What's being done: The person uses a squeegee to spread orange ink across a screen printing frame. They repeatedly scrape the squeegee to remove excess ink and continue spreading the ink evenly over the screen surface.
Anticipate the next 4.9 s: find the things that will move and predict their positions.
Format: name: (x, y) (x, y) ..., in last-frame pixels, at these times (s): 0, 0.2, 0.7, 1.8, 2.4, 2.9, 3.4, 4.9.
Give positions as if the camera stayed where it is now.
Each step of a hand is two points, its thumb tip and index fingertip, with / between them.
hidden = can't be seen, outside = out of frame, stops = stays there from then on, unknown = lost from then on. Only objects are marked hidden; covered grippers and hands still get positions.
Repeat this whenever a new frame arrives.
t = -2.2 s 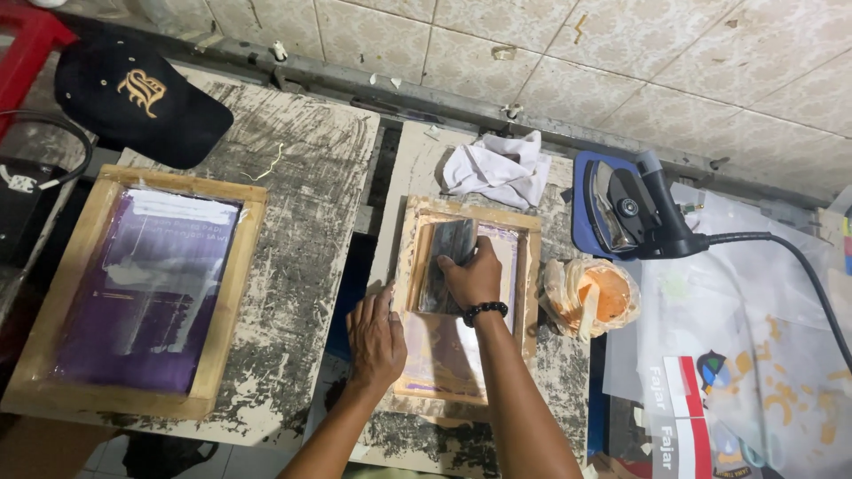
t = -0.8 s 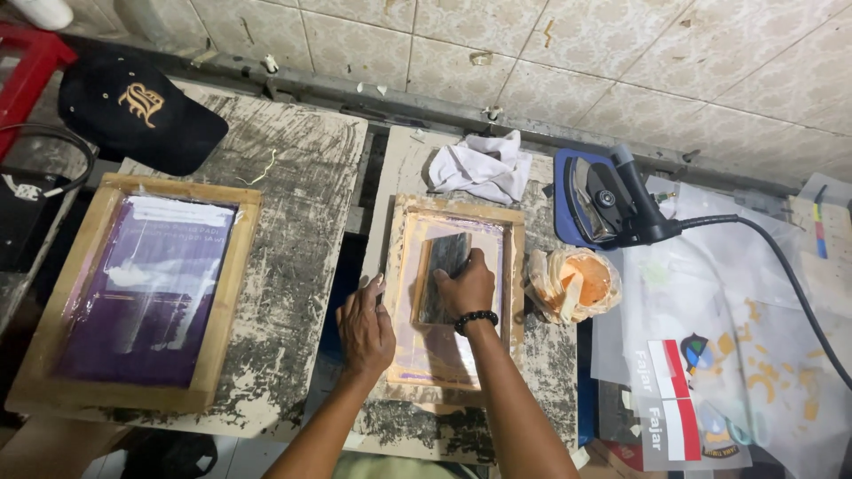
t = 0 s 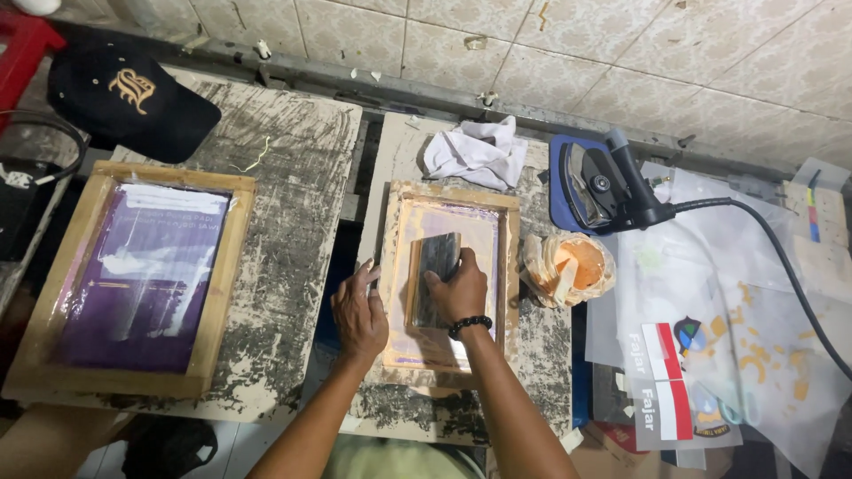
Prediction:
dark squeegee with ink-covered blade: (433, 278) (422, 308) (441, 298) (452, 340) (447, 328) (450, 299) (453, 260) (510, 315)
left hand: (368, 297)/(370, 268) (368, 297)/(368, 268) (367, 296)/(371, 266) (371, 294)/(374, 263) (373, 296)/(377, 264) (377, 298)/(379, 266) (381, 296)/(379, 263) (430, 357)/(462, 324)
right hand: (425, 281)/(449, 265) (411, 307)/(434, 288) (435, 302)/(456, 280) (450, 349)/(437, 327) (452, 341)/(437, 310) (452, 309)/(439, 280) (459, 269)/(453, 244) (508, 335)/(530, 327)

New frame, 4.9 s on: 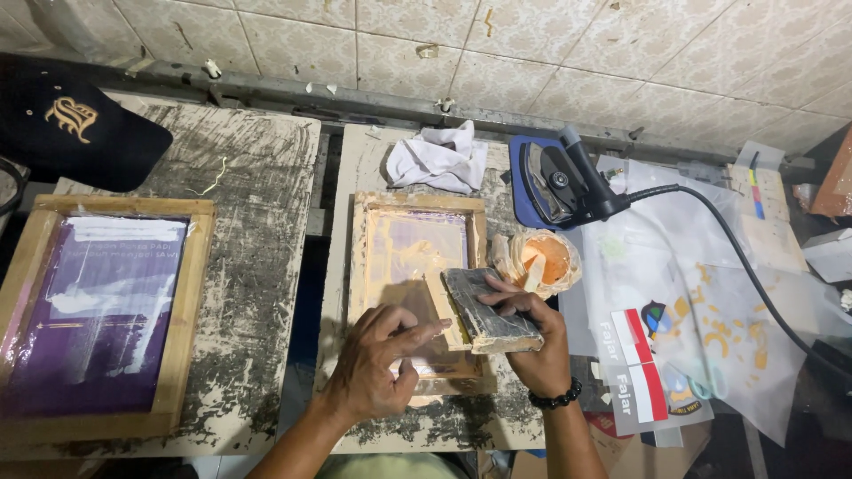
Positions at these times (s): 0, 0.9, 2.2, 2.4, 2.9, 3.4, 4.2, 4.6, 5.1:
dark squeegee with ink-covered blade: (483, 310) (505, 303) (571, 331) (568, 330) (566, 318) (477, 309) (477, 309) (474, 306) (471, 304)
left hand: (409, 359)/(438, 324) (390, 306)/(428, 268) (406, 303)/(413, 255) (396, 324)/(404, 261) (424, 315)/(429, 280) (400, 350)/(387, 305) (410, 348)/(409, 302) (413, 339)/(417, 297) (422, 327)/(426, 288)
right hand: (483, 330)/(503, 320) (505, 318)/(524, 310) (579, 348)/(614, 337) (571, 356)/(609, 332) (575, 334)/(590, 304) (490, 320)/(510, 296) (483, 321)/(500, 308) (476, 316)/(495, 301) (470, 315)/(487, 303)

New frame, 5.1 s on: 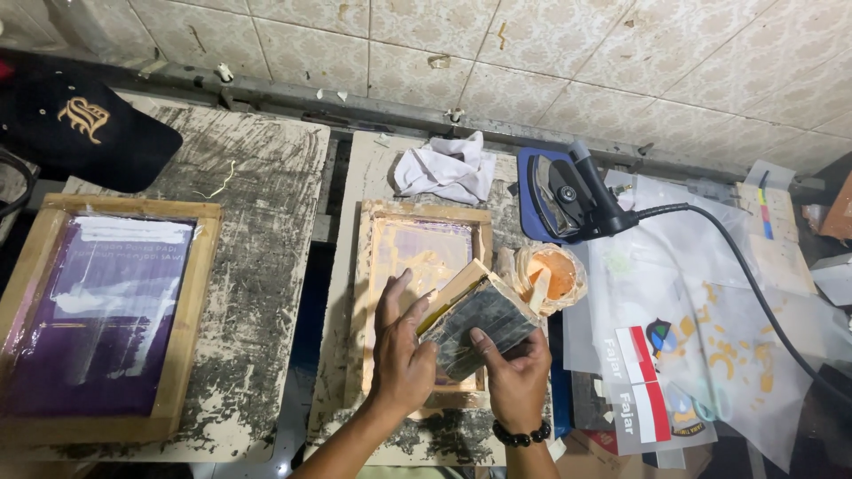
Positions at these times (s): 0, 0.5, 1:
dark squeegee with ink-covered blade: (477, 321) (472, 319) (495, 336)
left hand: (427, 342)/(432, 303) (436, 325)/(434, 263) (417, 293)/(402, 225)
right hand: (476, 332)/(493, 321) (466, 335)/(486, 323) (497, 348)/(520, 331)

